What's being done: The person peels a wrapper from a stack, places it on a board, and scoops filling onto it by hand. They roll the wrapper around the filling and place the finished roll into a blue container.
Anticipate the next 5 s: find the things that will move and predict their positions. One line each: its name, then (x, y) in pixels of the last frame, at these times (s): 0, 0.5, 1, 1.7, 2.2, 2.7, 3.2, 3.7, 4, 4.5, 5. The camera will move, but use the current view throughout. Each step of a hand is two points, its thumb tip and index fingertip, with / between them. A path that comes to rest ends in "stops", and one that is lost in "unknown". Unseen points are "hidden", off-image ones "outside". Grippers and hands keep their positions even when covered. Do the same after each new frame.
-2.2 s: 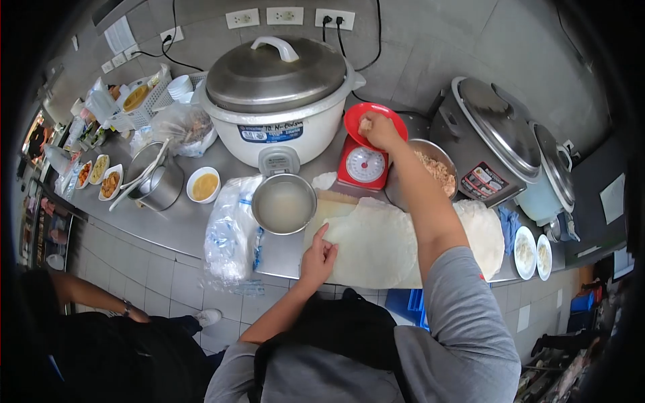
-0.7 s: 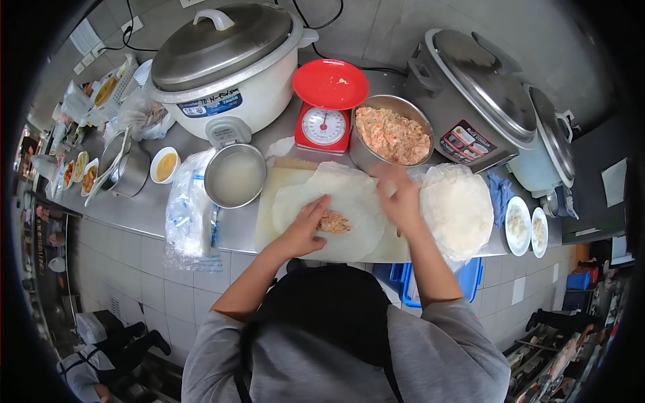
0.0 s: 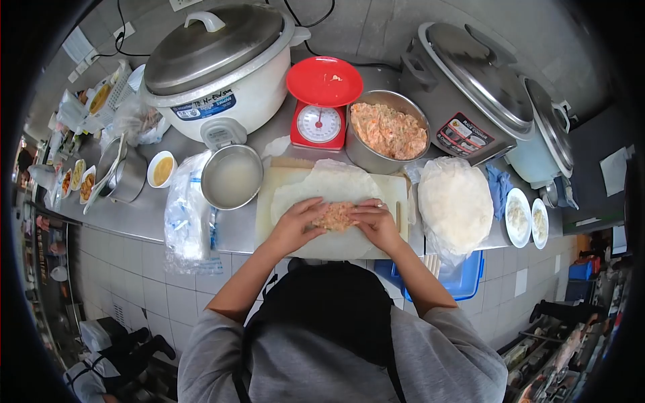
portion of orange meat filling: (336, 217) (340, 216) (334, 216) (315, 217) (315, 216) (326, 217) (340, 215) (345, 213) (349, 214) (333, 216) (324, 215)
left hand: (324, 233)/(328, 205) (329, 229)/(336, 209) (307, 224)/(312, 209) (305, 228)/(310, 207) (291, 223)/(293, 210) (320, 228)/(323, 210) (339, 223)/(341, 208) (361, 224)/(365, 209) (328, 225)/(333, 210) (294, 228)/(297, 210) (308, 225)/(309, 212)
right hand: (358, 226)/(351, 216) (348, 226)/(345, 206) (360, 221)/(355, 209) (323, 220)/(322, 214) (301, 218)/(299, 215) (331, 220)/(329, 217) (360, 219)/(362, 213) (370, 225)/(371, 208) (373, 221)/(374, 208) (374, 226)/(374, 209) (325, 221)/(323, 218)

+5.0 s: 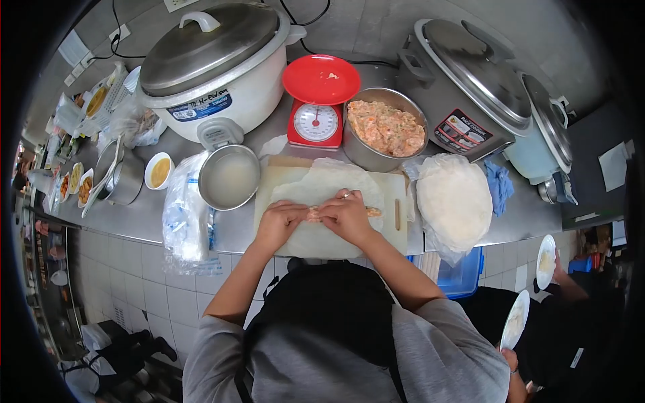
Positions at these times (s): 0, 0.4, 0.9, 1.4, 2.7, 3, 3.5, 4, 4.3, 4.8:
portion of orange meat filling: (322, 214) (332, 214) (343, 213) (349, 213) (335, 215) (329, 215) (321, 217) (334, 215) (339, 215) (327, 215)
left hand: (306, 224)/(307, 211) (321, 223)/(323, 211) (339, 226)/(346, 207) (356, 219)/(362, 204) (308, 225)/(309, 210) (297, 228)/(299, 210) (293, 223)/(293, 212) (330, 224)/(332, 212) (343, 223)/(347, 211) (282, 234)/(284, 216)
right hand: (324, 219)/(322, 217) (344, 219)/(343, 216) (430, 250)/(435, 241) (431, 379)/(430, 389) (369, 222)/(366, 207) (374, 221)/(371, 206) (345, 220)/(344, 212) (346, 222)/(343, 213) (362, 222)/(360, 205) (357, 261)/(353, 254)

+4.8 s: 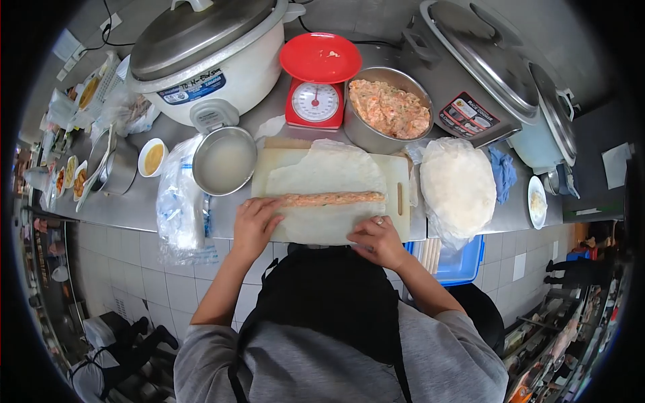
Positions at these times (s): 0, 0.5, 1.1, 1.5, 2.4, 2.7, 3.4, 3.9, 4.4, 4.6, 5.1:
left hand: (280, 219)/(282, 200) (322, 216)/(328, 200) (324, 211)/(326, 197) (300, 210)/(300, 196) (316, 213)/(315, 198) (323, 217)/(322, 201) (299, 220)/(299, 204) (318, 220)/(315, 203) (310, 218)/(305, 204) (304, 209)/(301, 197) (320, 218)/(320, 187)
right hand: (359, 247)/(355, 240) (349, 173)/(351, 169) (344, 209)/(338, 199) (311, 209)/(306, 199) (361, 209)/(354, 197) (349, 214)/(343, 203) (366, 212)/(361, 199) (356, 218)/(351, 202) (362, 217)/(364, 201) (371, 198)/(372, 186) (342, 218)/(340, 187)

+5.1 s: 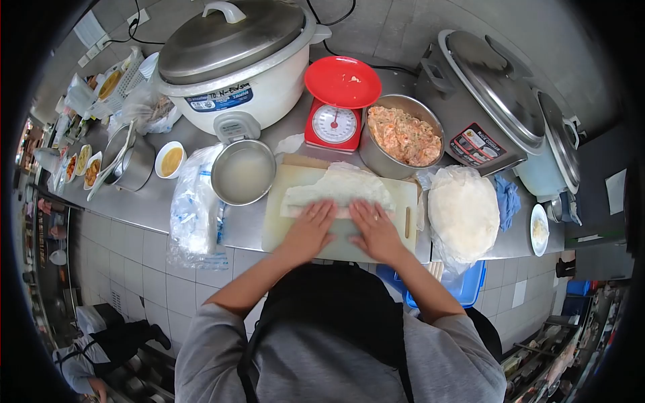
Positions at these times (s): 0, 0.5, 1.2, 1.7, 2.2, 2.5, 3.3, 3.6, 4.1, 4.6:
thin white spring roll wrapper: (340, 203) (342, 192) (346, 218) (340, 218) (336, 207) (337, 219) (336, 218) (335, 218) (336, 219) (343, 216)
left hand: (331, 236)/(334, 206) (331, 208)/(337, 189) (319, 218)/(322, 210) (331, 227)/(335, 212) (327, 219)/(328, 205) (322, 227)/(321, 208) (317, 228)/(319, 210) stops
right hand: (352, 237)/(353, 208) (356, 210)/(353, 188) (374, 217)/(375, 212) (345, 229)/(345, 214) (246, 212)/(242, 195) (319, 176)/(312, 167) (345, 223)/(354, 198) (340, 221)/(348, 197) (361, 223)/(369, 207) (241, 207)/(237, 188)

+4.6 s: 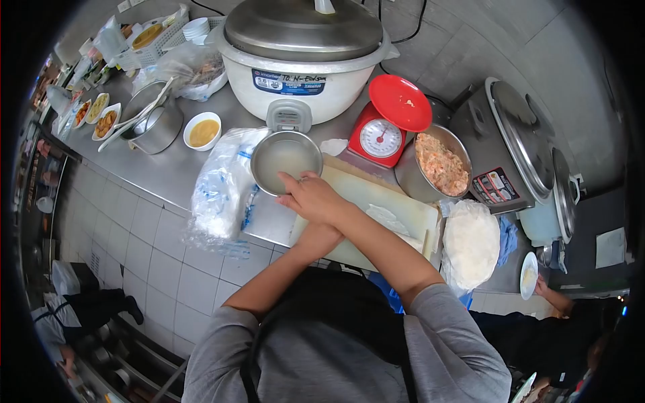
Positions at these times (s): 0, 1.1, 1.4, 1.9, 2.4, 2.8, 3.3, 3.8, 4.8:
thin white spring roll wrapper: (378, 227) (377, 231) (380, 232) (383, 221) (377, 248) (383, 225) (378, 218) (405, 214) (424, 250)
left hand: (350, 235)/(351, 219) (351, 234)/(356, 219) (363, 239)/(370, 228) (368, 219)/(375, 208) (365, 251)/(369, 241) (378, 203)/(382, 195) (361, 248)/(360, 239) (430, 233)/(410, 227) (445, 268)/(429, 261)
right hand: (284, 199)/(281, 178) (401, 246)/(411, 230) (398, 245)/(409, 230) (395, 234)/(400, 221) (396, 259)/(399, 250) (384, 240)/(388, 221) (381, 228)/(384, 215) (424, 250)/(437, 226) (459, 292)/(429, 250)

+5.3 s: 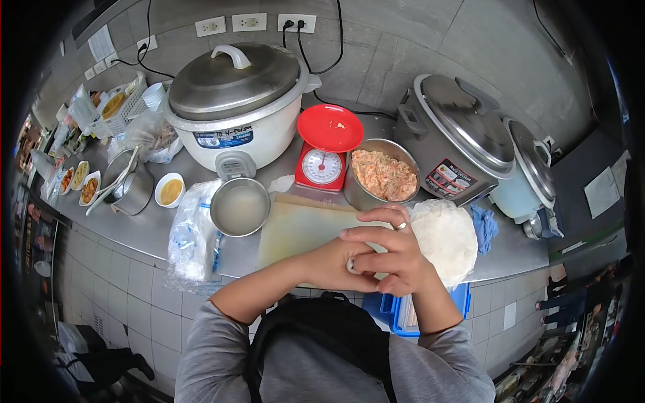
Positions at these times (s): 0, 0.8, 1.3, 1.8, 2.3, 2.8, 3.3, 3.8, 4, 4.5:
thin white spring roll wrapper: (354, 265) (320, 218) (347, 222) (339, 227) (342, 230) (348, 233) (345, 228) (345, 227) (352, 225) (351, 250)
left hand: (380, 287)/(372, 278) (293, 167)/(298, 174) (345, 253)/(346, 243) (357, 235)/(361, 222) (363, 240)/(349, 239) (369, 246)/(360, 243) (367, 237)/(360, 234) (362, 232)/(349, 232) (364, 223)/(348, 227) (301, 234)/(297, 224)
right hand: (376, 296)/(354, 265) (330, 250)/(329, 223) (367, 226)/(367, 201) (338, 254)/(343, 225) (366, 243)/(355, 228) (377, 232)/(350, 229) (347, 239)/(349, 230) (356, 233)/(354, 223) (352, 230)/(348, 216) (367, 270)/(369, 245)

